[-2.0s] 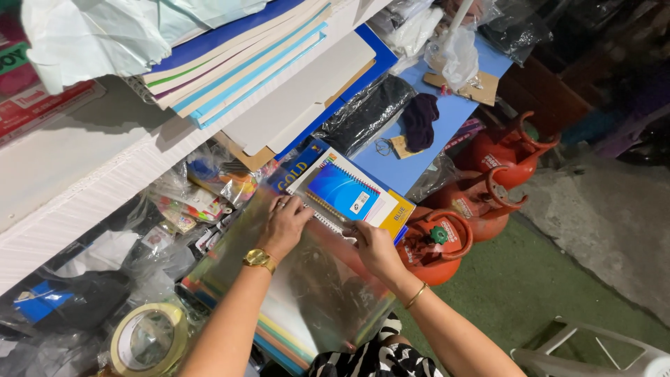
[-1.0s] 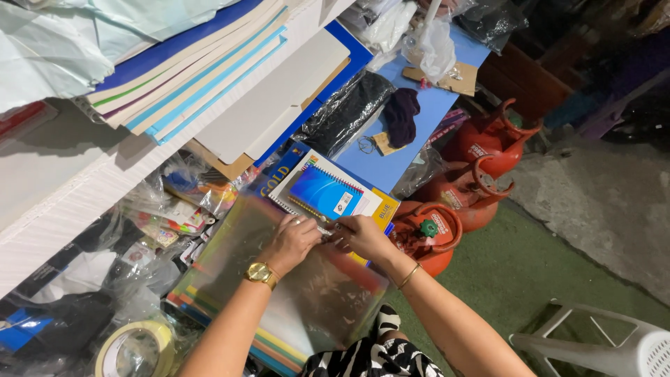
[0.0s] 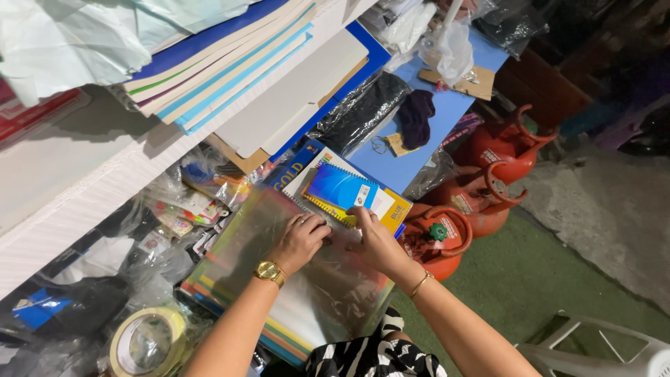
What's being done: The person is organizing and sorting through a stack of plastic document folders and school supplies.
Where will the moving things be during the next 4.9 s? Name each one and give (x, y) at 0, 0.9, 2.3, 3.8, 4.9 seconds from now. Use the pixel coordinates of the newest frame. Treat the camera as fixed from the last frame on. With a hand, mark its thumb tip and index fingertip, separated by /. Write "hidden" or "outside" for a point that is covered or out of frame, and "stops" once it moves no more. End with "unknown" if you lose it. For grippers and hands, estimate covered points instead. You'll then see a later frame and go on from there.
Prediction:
left hand: (322, 239)/(327, 233) (314, 242)/(317, 237) (266, 185)/(260, 182) (318, 264)/(311, 225) (299, 268)/(283, 245)
right hand: (348, 247)/(349, 212) (345, 256)/(331, 235) (366, 281)/(351, 259) (336, 259)/(329, 242) (341, 256)/(331, 241)

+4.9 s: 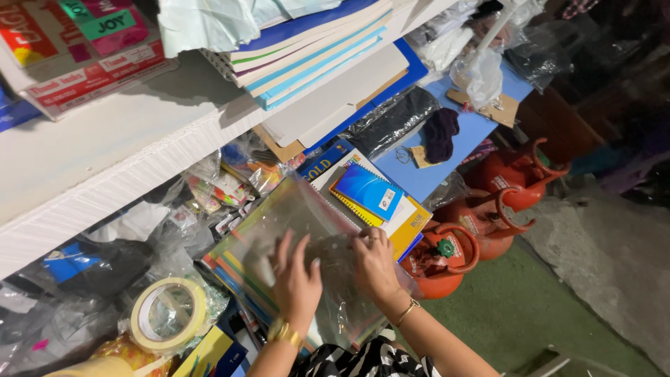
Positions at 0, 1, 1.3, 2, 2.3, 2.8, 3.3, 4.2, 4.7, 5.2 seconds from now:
stack of clear plastic folders with colored edges: (304, 266) (320, 265) (326, 237) (326, 246) (323, 252) (331, 251) (328, 256) stops
left hand: (317, 263)/(305, 238) (294, 284)/(264, 277) (298, 247)/(309, 238) (299, 276)/(278, 267) (299, 280)/(275, 271) (297, 282)/(281, 274) (295, 278)/(274, 285) (294, 268)/(271, 259) (286, 273)/(269, 263) (285, 272)/(264, 266)
right hand: (359, 257)/(352, 241) (353, 273)/(344, 264) (363, 246)/(355, 233) (379, 215)/(370, 186) (379, 218)/(367, 203) (325, 273)/(320, 238) (436, 239)/(454, 222) (405, 245)/(407, 222) (406, 227)/(405, 221) (372, 251)/(383, 214)

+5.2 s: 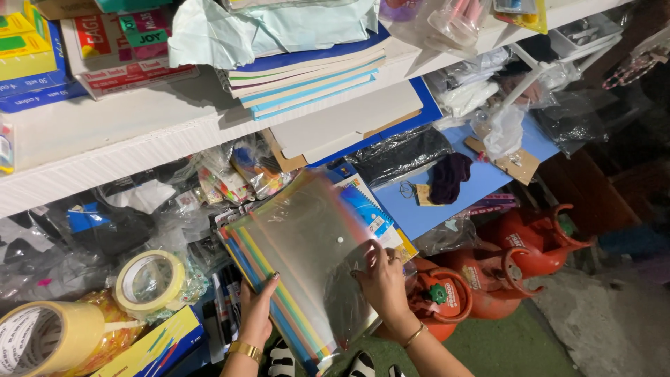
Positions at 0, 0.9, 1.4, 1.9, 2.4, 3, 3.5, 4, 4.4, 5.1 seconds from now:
left hand: (275, 276)/(259, 267) (274, 277)/(257, 265) (272, 277)/(257, 265) (269, 276)/(255, 267) (270, 276)/(255, 267) (269, 276)/(256, 267) (269, 276)/(255, 267) (265, 278)/(255, 270) (256, 282)/(261, 275) (265, 286)/(258, 277)
right hand: (357, 274)/(374, 240) (363, 269)/(370, 243) (364, 264)/(372, 239) (377, 261)/(374, 254) (355, 248)/(351, 236) (352, 250)/(349, 237) (342, 257)/(338, 240) (336, 243)/(321, 249) (302, 297)/(282, 280) (345, 265)/(349, 223)

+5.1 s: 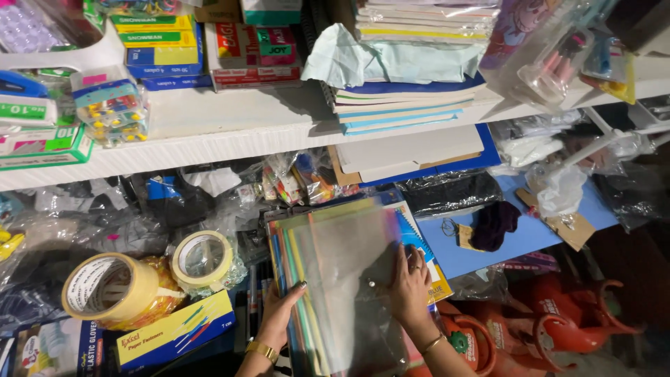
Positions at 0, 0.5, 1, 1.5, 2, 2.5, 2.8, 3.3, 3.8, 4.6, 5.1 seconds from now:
left hand: (302, 285)/(295, 275) (302, 285)/(295, 273) (301, 287)/(295, 275) (297, 285)/(291, 269) (298, 286)/(291, 272) (300, 294)/(293, 281) (303, 313)/(292, 294) (301, 296)/(289, 277) (306, 292)/(293, 270) (287, 280)/(285, 274) (309, 285)/(278, 277)
right hand: (384, 284)/(397, 243) (388, 276)/(402, 249) (380, 281)/(381, 257) (380, 281)/(394, 249) (390, 290)/(412, 264) (398, 312)/(394, 298) (392, 330)/(385, 317) (386, 311)/(383, 303) (404, 299)/(385, 281) (393, 284)/(388, 269) (387, 290)/(389, 263)

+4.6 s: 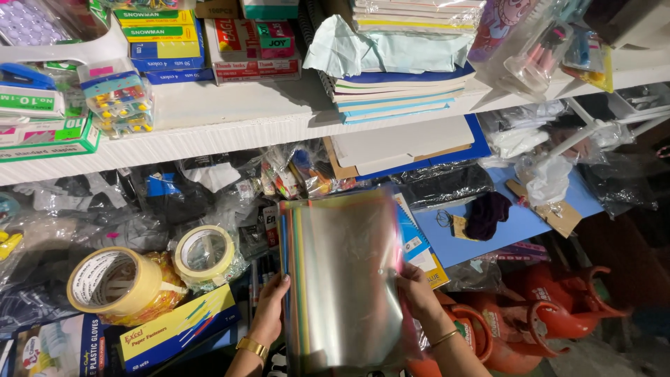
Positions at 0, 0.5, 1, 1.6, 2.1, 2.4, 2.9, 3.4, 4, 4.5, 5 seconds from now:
stack of clear plastic folders with colored edges: (349, 281) (341, 283) (343, 282) (342, 292) (338, 289) (337, 286) (333, 279) (338, 282) (335, 284) (347, 287) (343, 288)
left hand: (287, 277)/(284, 271) (308, 281)/(277, 275) (303, 285)/(291, 272) (288, 282)/(293, 280) (281, 280)/(285, 280) (275, 276)/(283, 276) (267, 285)/(274, 281) (271, 288)/(280, 286) (280, 296)/(281, 292) (282, 293)/(282, 288) (283, 290)/(282, 283)
right hand: (391, 278)/(385, 263) (385, 283)/(386, 257) (379, 276)/(392, 241) (329, 316)/(318, 300) (313, 322)/(302, 294) (321, 316)/(292, 302) (316, 298)/(290, 288) (323, 295)/(299, 277) (368, 255)/(368, 229) (400, 276)/(430, 252) (407, 299)/(400, 268)

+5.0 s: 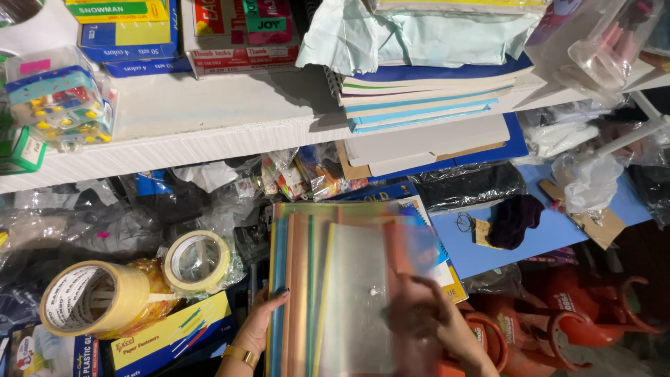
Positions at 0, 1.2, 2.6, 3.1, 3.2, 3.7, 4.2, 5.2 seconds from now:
stack of clear plastic folders with colored edges: (350, 295) (341, 294) (340, 286) (340, 292) (339, 290) stops
left hand: (286, 293)/(286, 283) (306, 292)/(293, 277) (292, 264)/(285, 252) (297, 270)/(290, 260) (302, 276)/(292, 262) (294, 267)/(284, 257) stops
right hand: (419, 313)/(413, 279) (380, 302)/(367, 294) unknown

